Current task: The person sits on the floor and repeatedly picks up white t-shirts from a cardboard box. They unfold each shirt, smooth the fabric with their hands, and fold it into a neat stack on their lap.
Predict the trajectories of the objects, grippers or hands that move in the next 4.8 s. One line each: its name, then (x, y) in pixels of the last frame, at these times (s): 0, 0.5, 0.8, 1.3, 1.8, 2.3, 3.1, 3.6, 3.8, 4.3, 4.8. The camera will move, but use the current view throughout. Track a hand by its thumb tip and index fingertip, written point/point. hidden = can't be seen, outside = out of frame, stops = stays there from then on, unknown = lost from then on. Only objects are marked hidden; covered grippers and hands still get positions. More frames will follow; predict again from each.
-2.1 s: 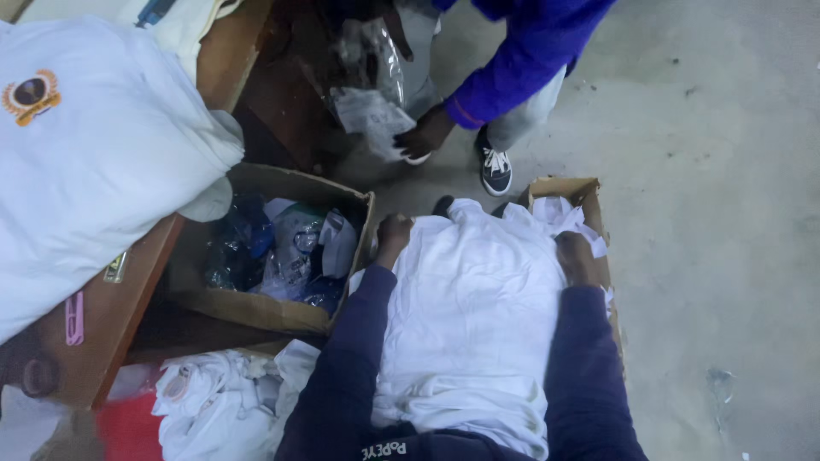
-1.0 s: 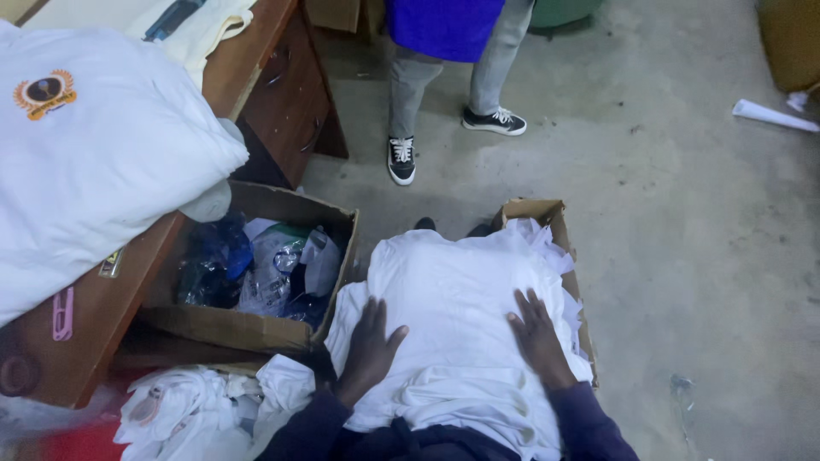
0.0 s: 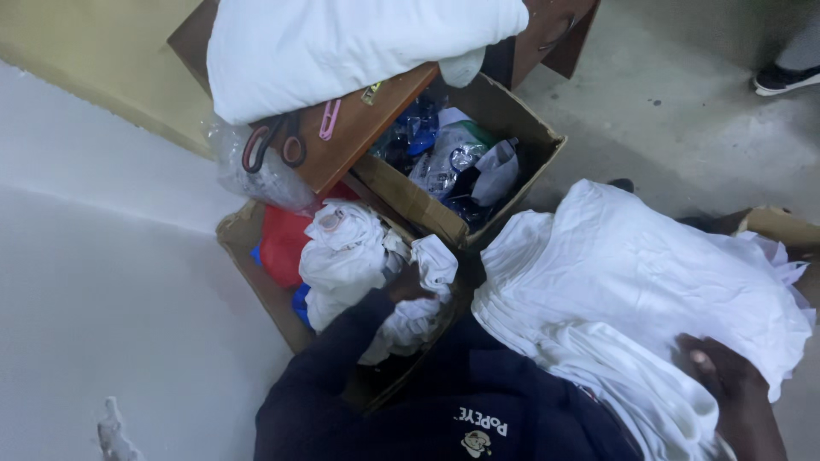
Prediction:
white polo shirt: (429, 282) (454, 227) (722, 173) (701, 239) (673, 278) (740, 287) (688, 319) (687, 309) (699, 309) (707, 313) (693, 305)
left hand: (440, 295)/(431, 266) (483, 174)/(470, 186) (686, 372)/(736, 358) (689, 172)/(677, 121) (633, 250)/(623, 238) (673, 228)/(660, 228) (636, 323)/(623, 327) (652, 349)/(657, 331) (668, 335)/(673, 328) (685, 374)/(672, 378) (670, 356)/(647, 358)
right hand: (694, 377)/(682, 349) (711, 330)/(685, 321) (734, 285)/(685, 276) (739, 309)/(689, 312) (725, 316)/(726, 310) outside outside (740, 378)/(721, 339) (718, 382)/(713, 357) (701, 392)/(683, 380) (667, 374)/(670, 353)

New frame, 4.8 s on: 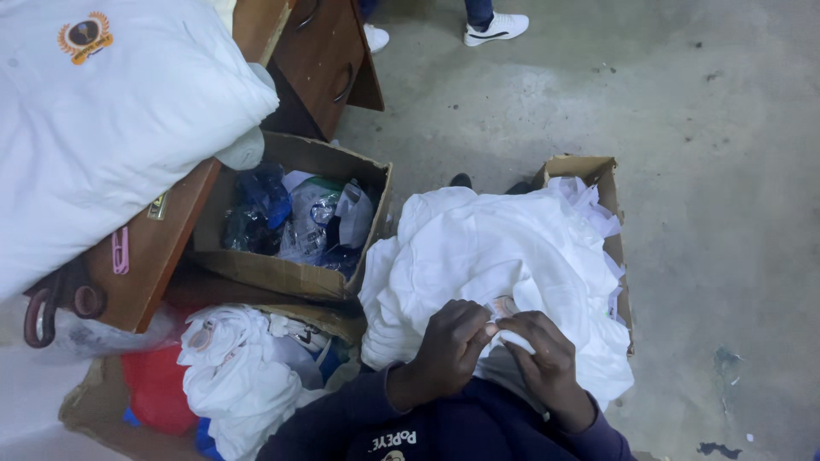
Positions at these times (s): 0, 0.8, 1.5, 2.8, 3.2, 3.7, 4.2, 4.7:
white polo shirt: (497, 275) (497, 280) (493, 275) (490, 275) (491, 276) (487, 277) (493, 300) (502, 305)
left hand: (494, 326)/(485, 335) (488, 316)/(488, 330) (496, 333)/(483, 331) (484, 330)/(484, 342) (486, 333)/(489, 346) (488, 343)/(478, 350) (407, 326)/(420, 317) (383, 329)/(383, 329)
right hand: (506, 339)/(499, 321) (502, 337)/(497, 326) (502, 332)/(492, 319) (495, 338)/(505, 331) (491, 345)/(488, 344) (498, 352)/(499, 343) (594, 355)/(578, 324) (671, 376)/(659, 357)

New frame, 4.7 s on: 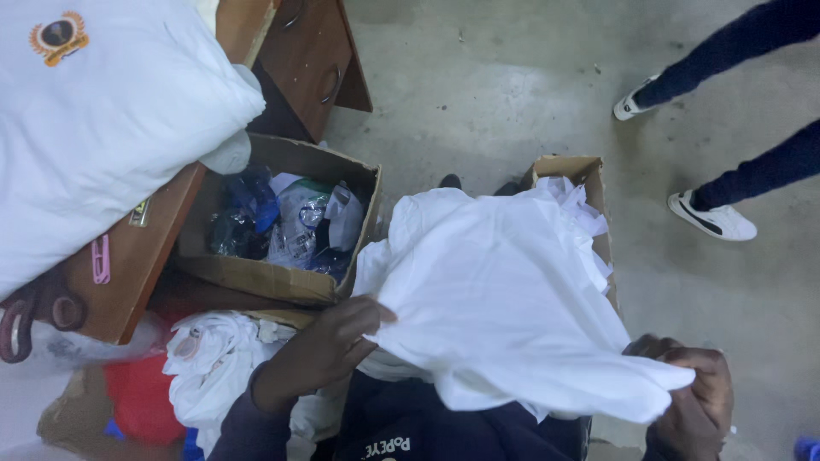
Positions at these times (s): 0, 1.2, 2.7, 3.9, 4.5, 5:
white polo shirt: (500, 307) (540, 126) (492, 265) (485, 265) (481, 282) (482, 271)
left hand: (380, 336)/(380, 335) (352, 122)/(350, 128) (442, 254)/(443, 253) (433, 345)/(435, 330) (433, 308)/(430, 287) (434, 318)/(417, 325)
right hand: (667, 373)/(654, 355) (778, 178)/(752, 156) (570, 251)/(571, 254) (549, 364)/(562, 368) (548, 315)/(550, 303) (569, 363)/(562, 359)

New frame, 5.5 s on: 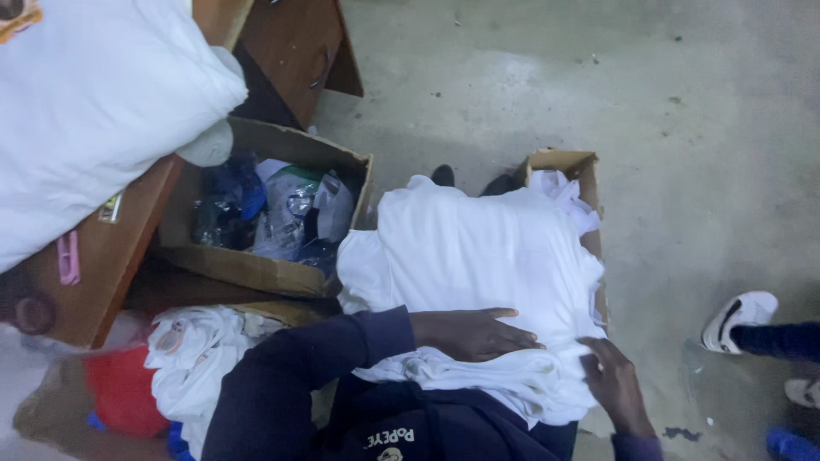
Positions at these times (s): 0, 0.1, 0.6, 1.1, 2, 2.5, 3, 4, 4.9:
white polo shirt: (477, 269) (484, 271) (463, 289) (454, 313) (454, 313) (454, 313) (454, 313) hidden hidden
white polo shirt: (199, 365) (199, 365) (199, 365) (202, 382) (372, 342) (472, 270) (478, 264) (465, 277) (449, 307)
left hand: (508, 354)/(539, 351) (505, 347)/(534, 346) (405, 293)/(380, 271) (228, 368)/(201, 354) (452, 307)/(473, 141) (373, 247)/(376, 247) (432, 203)/(433, 194) (458, 326)/(467, 313) (467, 352)/(469, 341)
right hand: (589, 359)/(582, 343) (592, 373)/(582, 360) (584, 279)/(588, 255) (575, 275)/(578, 263) (409, 293)/(426, 294) (569, 258)/(538, 237) (534, 248)/(554, 256) (500, 365)/(483, 346) (483, 354)/(474, 350)

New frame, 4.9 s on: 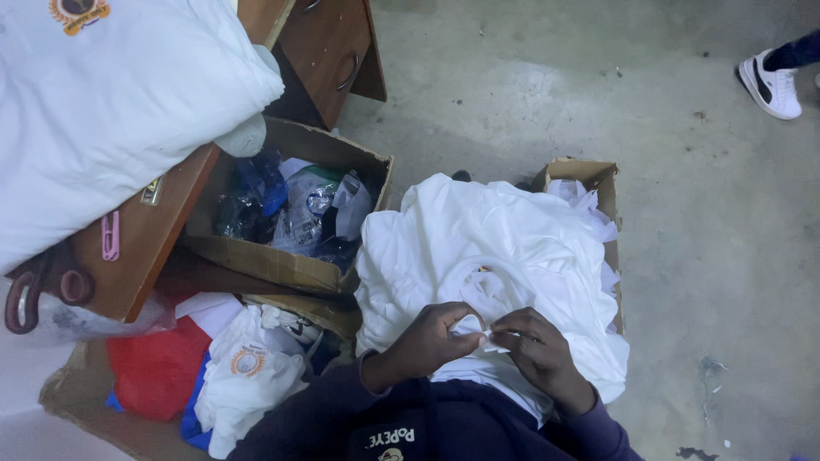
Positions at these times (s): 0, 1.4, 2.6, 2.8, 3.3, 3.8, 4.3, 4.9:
white polo shirt: (487, 269) (494, 278) (481, 274) (492, 271) (452, 275) (472, 255) (539, 181) (531, 172)
left hand: (484, 340)/(487, 330) (487, 345)/(483, 338) (449, 351)/(456, 350) (431, 297)/(448, 282) (327, 263)/(331, 264) (312, 242)/(310, 245) (396, 85)/(399, 73) (390, 233)/(395, 234)
right hand: (500, 344)/(491, 339) (495, 334)/(489, 327) (481, 297)/(493, 307) (469, 326)/(476, 330) (524, 329)/(519, 321) (549, 276)/(543, 263) (713, 146)/(697, 124) (683, 292)/(659, 267)

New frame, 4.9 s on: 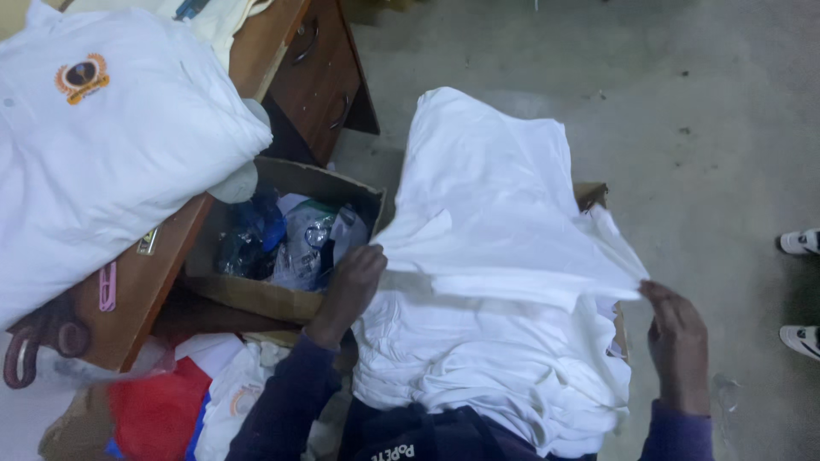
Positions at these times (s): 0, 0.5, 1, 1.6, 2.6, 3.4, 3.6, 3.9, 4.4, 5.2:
white polo shirt: (493, 211) (485, 302) (473, 325) (472, 313) (457, 385) (457, 385) (457, 385) (457, 385) (457, 385) hidden
white polo shirt: (237, 397) (237, 397) (237, 397) (237, 397) (247, 409) (398, 294) (450, 283) (493, 299) (493, 280) (486, 290)
left hand: (378, 266)/(382, 267) (433, 333)/(420, 341) (419, 349)/(427, 341) (424, 336)/(418, 346) (258, 415)/(254, 402) (436, 316)/(448, 317) (472, 297)/(473, 249) (504, 355)/(497, 342) (492, 356)/(496, 348) (511, 336)/(521, 338)
right hand: (671, 312)/(644, 288) (563, 354)/(550, 356) (573, 359)/(572, 329) (589, 342)/(571, 366) (594, 300)/(598, 295) (490, 300)/(478, 270) (525, 324)/(508, 337) (559, 392)/(558, 358) (662, 371)/(596, 301) (565, 331)/(560, 340)

